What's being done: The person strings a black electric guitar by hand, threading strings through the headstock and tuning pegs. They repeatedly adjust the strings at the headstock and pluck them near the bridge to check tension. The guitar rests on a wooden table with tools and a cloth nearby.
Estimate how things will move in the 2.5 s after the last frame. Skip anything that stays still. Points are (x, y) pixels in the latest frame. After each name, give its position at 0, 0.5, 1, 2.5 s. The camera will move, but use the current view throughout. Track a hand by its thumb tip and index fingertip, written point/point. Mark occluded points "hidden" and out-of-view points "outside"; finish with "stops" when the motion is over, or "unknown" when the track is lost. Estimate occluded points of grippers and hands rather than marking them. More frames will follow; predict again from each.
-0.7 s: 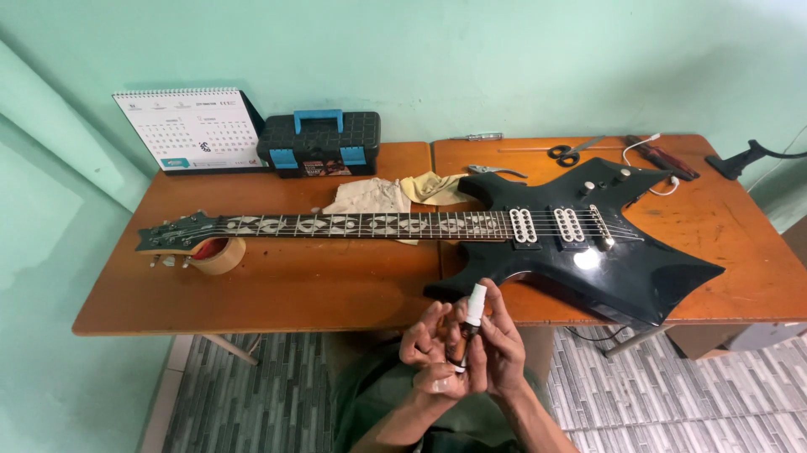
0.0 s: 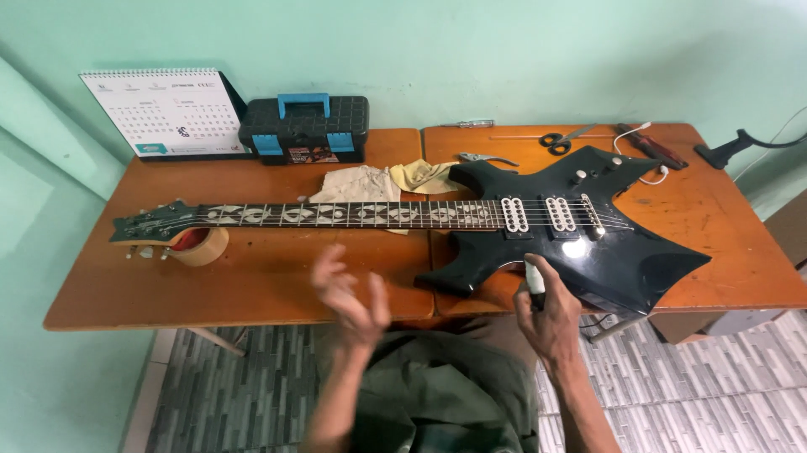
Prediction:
small spray bottle with white nozzle: (536, 288) (520, 283) (601, 297) (637, 179)
clear plastic bottle cap: (332, 289) (282, 277) (279, 282) (287, 280)
left hand: (377, 274)/(339, 254) (318, 269)/(292, 269) (314, 273)/(289, 273) (314, 275)/(299, 269)
right hand: (528, 290)/(528, 258) (511, 288)/(512, 256) (588, 297)/(601, 269) (633, 187)/(623, 165)

